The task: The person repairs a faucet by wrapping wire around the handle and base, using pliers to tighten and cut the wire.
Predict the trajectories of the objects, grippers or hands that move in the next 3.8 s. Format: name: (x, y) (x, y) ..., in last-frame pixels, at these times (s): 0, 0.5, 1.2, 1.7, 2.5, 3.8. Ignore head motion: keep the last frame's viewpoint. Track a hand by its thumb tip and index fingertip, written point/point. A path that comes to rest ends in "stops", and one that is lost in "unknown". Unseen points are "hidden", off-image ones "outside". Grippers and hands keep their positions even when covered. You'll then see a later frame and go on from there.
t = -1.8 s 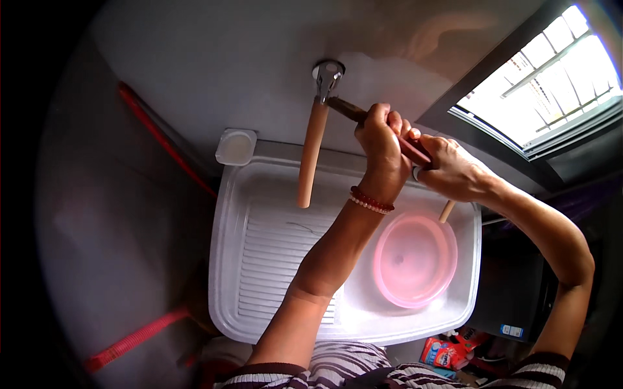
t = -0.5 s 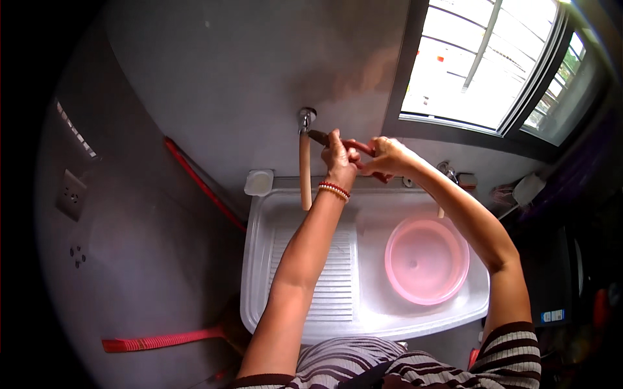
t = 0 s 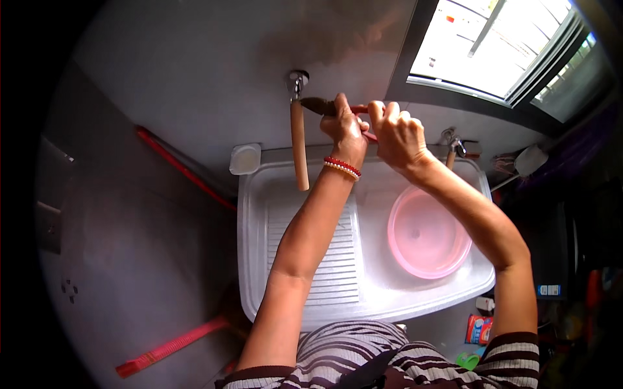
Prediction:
red-handled pliers: (338, 112) (341, 108) (366, 152) (322, 144) (331, 142) (344, 138)
left hand: (342, 91)/(352, 106) (342, 89)/(351, 100) (267, 173)/(273, 170) (302, 124)/(300, 107) (304, 124)/(300, 106) (302, 124)/(301, 111)
right hand: (377, 126)/(383, 110) (391, 125)/(384, 102) (379, 181)/(382, 156) (312, 165)/(332, 148) (316, 162)/(337, 149) (332, 155)/(339, 145)

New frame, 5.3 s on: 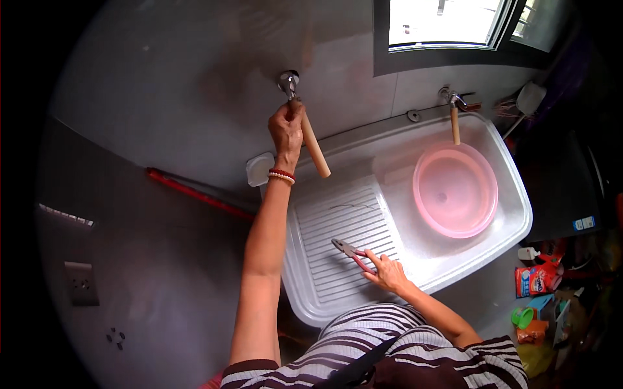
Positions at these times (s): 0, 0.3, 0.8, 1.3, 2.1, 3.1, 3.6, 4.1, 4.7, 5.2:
left hand: (301, 104)/(301, 108) (299, 103)/(298, 108) (324, 156)/(325, 160) (316, 125)/(302, 127) (317, 108)/(313, 124) (293, 233)/(267, 227) stops
right hand: (364, 273)/(367, 248) (373, 277)/(370, 252) (366, 280)/(369, 256) (366, 280)/(370, 255) (377, 273)/(375, 255) (291, 124)/(300, 129) (289, 126)/(302, 130) (296, 144)/(314, 153) (304, 146)/(307, 156) (312, 158)/(314, 165)

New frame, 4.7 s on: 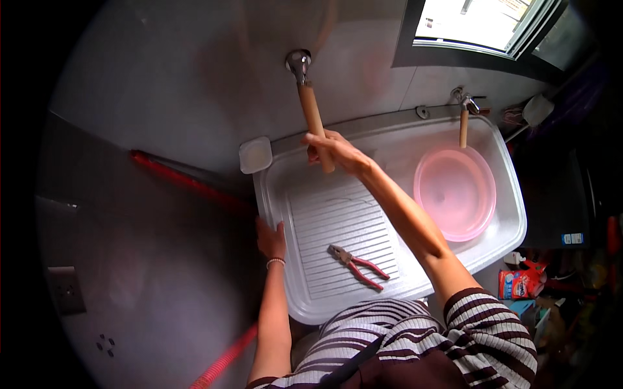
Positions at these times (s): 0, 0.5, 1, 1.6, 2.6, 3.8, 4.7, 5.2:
thin metal wire: (349, 199) (349, 199) (349, 199) (349, 199) (425, 217) (483, 191) (474, 129) (464, 112)
left hand: (281, 223)/(257, 216) (281, 223)/(258, 216) (281, 223)/(258, 217) (280, 221)/(260, 216) (280, 217)/(256, 210) (458, 116)/(453, 119) (447, 131)/(443, 129) (459, 114)/(453, 109)
right hand: (306, 137)/(308, 147) (314, 151)/(314, 158) (305, 113)/(309, 106) (349, 166)/(354, 163) (430, 220)/(428, 218) (486, 198)/(483, 199) (479, 135)/(474, 137) (466, 115)/(460, 116)

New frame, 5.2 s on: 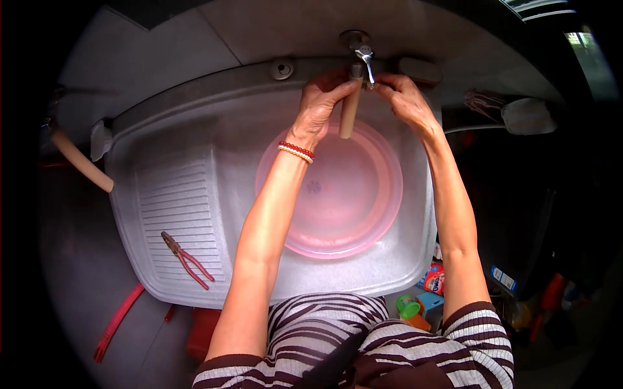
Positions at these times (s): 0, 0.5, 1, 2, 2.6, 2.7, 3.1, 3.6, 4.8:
thin metal wire: (364, 83) (364, 83) (362, 86) (353, 85) (345, 85) stops
left hand: (355, 82)/(354, 71) (356, 86)/(349, 73) (358, 86)/(348, 73) (355, 88)/(347, 76) (368, 110)/(354, 86) (368, 108)/(355, 83) (356, 94)/(351, 73) (357, 86)/(350, 74) (355, 84)/(349, 74)
right hand: (375, 86)/(369, 84) (374, 82)/(370, 77) (381, 82)/(377, 80) (351, 95)/(350, 98) (333, 98)/(335, 87) (333, 98)/(333, 91) (348, 105)/(351, 101) (352, 107)/(357, 86) (354, 81)/(360, 80)

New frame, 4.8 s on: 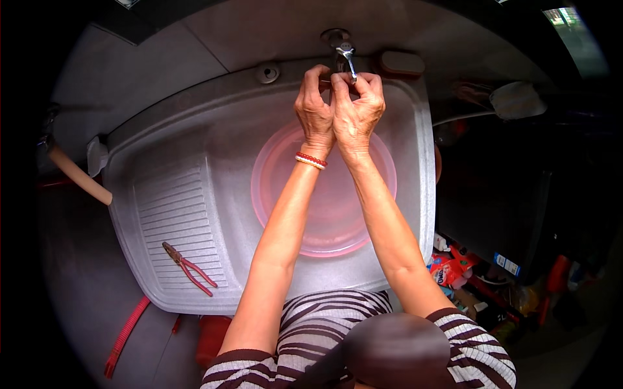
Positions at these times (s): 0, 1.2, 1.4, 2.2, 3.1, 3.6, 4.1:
left hand: (338, 81)/(332, 73) (334, 85)/(331, 81) (331, 81)/(328, 80) (322, 73)/(324, 72) (323, 72)/(324, 72) (324, 69)/(325, 71) (324, 66)/(322, 67)
right hand: (337, 79)/(343, 77) (343, 77)/(346, 82) (343, 76)/(348, 82) (346, 79)/(348, 85) (345, 81)/(350, 87) (335, 94)/(339, 91) (321, 111)/(327, 87)

